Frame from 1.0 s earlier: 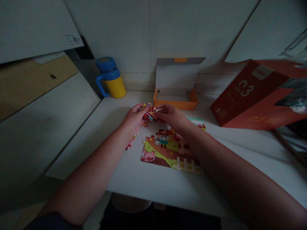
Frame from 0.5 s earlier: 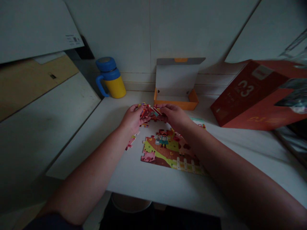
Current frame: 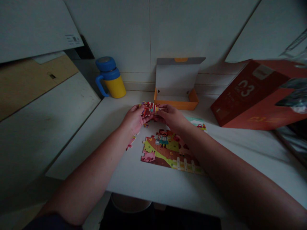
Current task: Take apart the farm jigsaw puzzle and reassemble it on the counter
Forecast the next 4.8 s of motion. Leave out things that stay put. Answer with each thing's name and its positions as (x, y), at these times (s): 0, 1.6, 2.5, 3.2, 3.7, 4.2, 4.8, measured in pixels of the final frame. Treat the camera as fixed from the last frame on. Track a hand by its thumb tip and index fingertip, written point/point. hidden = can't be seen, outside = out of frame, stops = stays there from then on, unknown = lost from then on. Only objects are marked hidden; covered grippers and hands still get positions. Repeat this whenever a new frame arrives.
red barn door puzzle piece: hidden hidden hidden (156, 113) (156, 112) (151, 121) (150, 128)
red barn roof puzzle piece: (153, 109) (151, 120) stops
right hand: (157, 111)/(158, 107) (155, 122)/(157, 121) (155, 113)/(157, 113) (156, 110)/(160, 114) (158, 112)/(158, 107) (155, 122)/(156, 123) (155, 131)/(157, 131)

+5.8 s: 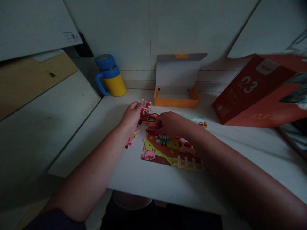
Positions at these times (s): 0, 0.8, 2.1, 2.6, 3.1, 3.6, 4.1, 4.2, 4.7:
pig and sheep puzzle corner section: (131, 139) (131, 139) (131, 139) (131, 139) (131, 139) (131, 139) (131, 139) (131, 139) (125, 137)
barn window puzzle piece: (146, 105) (146, 105) (148, 110) (148, 110) (149, 109) (148, 116) (146, 125) (143, 128) (128, 131)
green and red puzzle piece: hidden hidden hidden hidden hidden (148, 110) (155, 107) (155, 109) (155, 111)
left hand: (144, 101)/(145, 105) (144, 102)/(145, 104) (148, 108)/(149, 109) (147, 108)/(149, 110) (152, 107)/(151, 109) (155, 117)/(154, 113) (148, 124)/(148, 120) (144, 126)/(146, 124) (130, 132)/(133, 131)

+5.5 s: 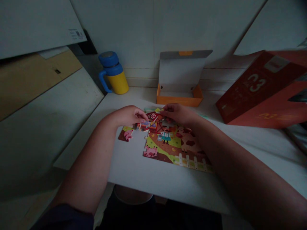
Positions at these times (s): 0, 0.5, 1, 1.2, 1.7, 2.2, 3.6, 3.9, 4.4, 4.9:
pig and sheep puzzle corner section: (127, 134) (127, 134) (127, 134) (127, 134) (127, 134) (127, 130) (136, 147) (137, 151) (137, 149) (139, 147)
left hand: (146, 124)/(148, 123) (143, 123)/(147, 122) (149, 124)/(147, 121) (150, 124)/(148, 122) (147, 123)/(146, 121) (129, 136)/(130, 122) (136, 160)/(140, 142) (134, 162)/(140, 147) (132, 161)/(135, 139) (135, 158)/(137, 136)

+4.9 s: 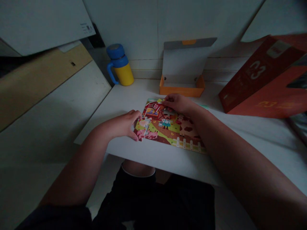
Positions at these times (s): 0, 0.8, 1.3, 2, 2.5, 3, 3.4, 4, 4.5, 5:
left hand: (138, 139)/(140, 122) (136, 140)/(138, 122) (138, 139)/(141, 120) (141, 137)/(139, 118) (142, 138)/(141, 119) (142, 136)/(147, 123) (143, 127)/(148, 120) (140, 124)/(149, 124) (138, 127)/(149, 125) (145, 137)/(151, 125)

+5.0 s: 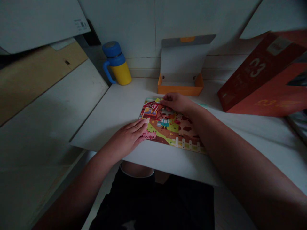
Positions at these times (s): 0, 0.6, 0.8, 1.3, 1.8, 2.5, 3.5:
green and red puzzle piece: (158, 101) (158, 101) (158, 101) (161, 98) (166, 102) (169, 104) (168, 106)
left hand: (143, 137)/(149, 125) (147, 141)/(149, 126) (149, 141)/(150, 124) (160, 133)/(157, 113) (164, 130)/(159, 111) (165, 130)/(158, 112) (165, 129)/(164, 113)
right hand: (160, 103)/(163, 105) (159, 102)/(164, 105) (159, 103)/(163, 105) (162, 99)/(164, 99) (170, 107)/(168, 102) (170, 111)/(169, 106) (170, 111)/(171, 107)

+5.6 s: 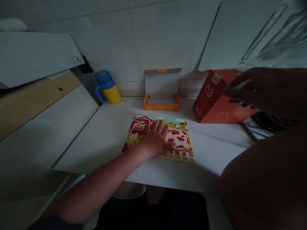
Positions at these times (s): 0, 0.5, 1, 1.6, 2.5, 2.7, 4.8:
farm jigsaw puzzle: (159, 136) (159, 136) (160, 135) (153, 115) (148, 111) stops
open orange cardboard box: (162, 93) (162, 93) (161, 92) (156, 79) (153, 94) stops
pig and sheep puzzle corner section: (131, 142) (131, 142) (132, 139) (132, 120) (132, 113) stops
left hand: (175, 143)/(168, 126) (189, 146)/(181, 126) (166, 160)/(167, 142) (156, 128)/(160, 122) (153, 120)/(155, 120) (154, 119)/(154, 120) (157, 125)/(156, 126)
right hand: (218, 88)/(226, 90) (179, 101)/(179, 97) (173, 107)/(173, 106) (170, 97)/(172, 97) (163, 106)/(166, 106) (163, 100)/(166, 100) unknown

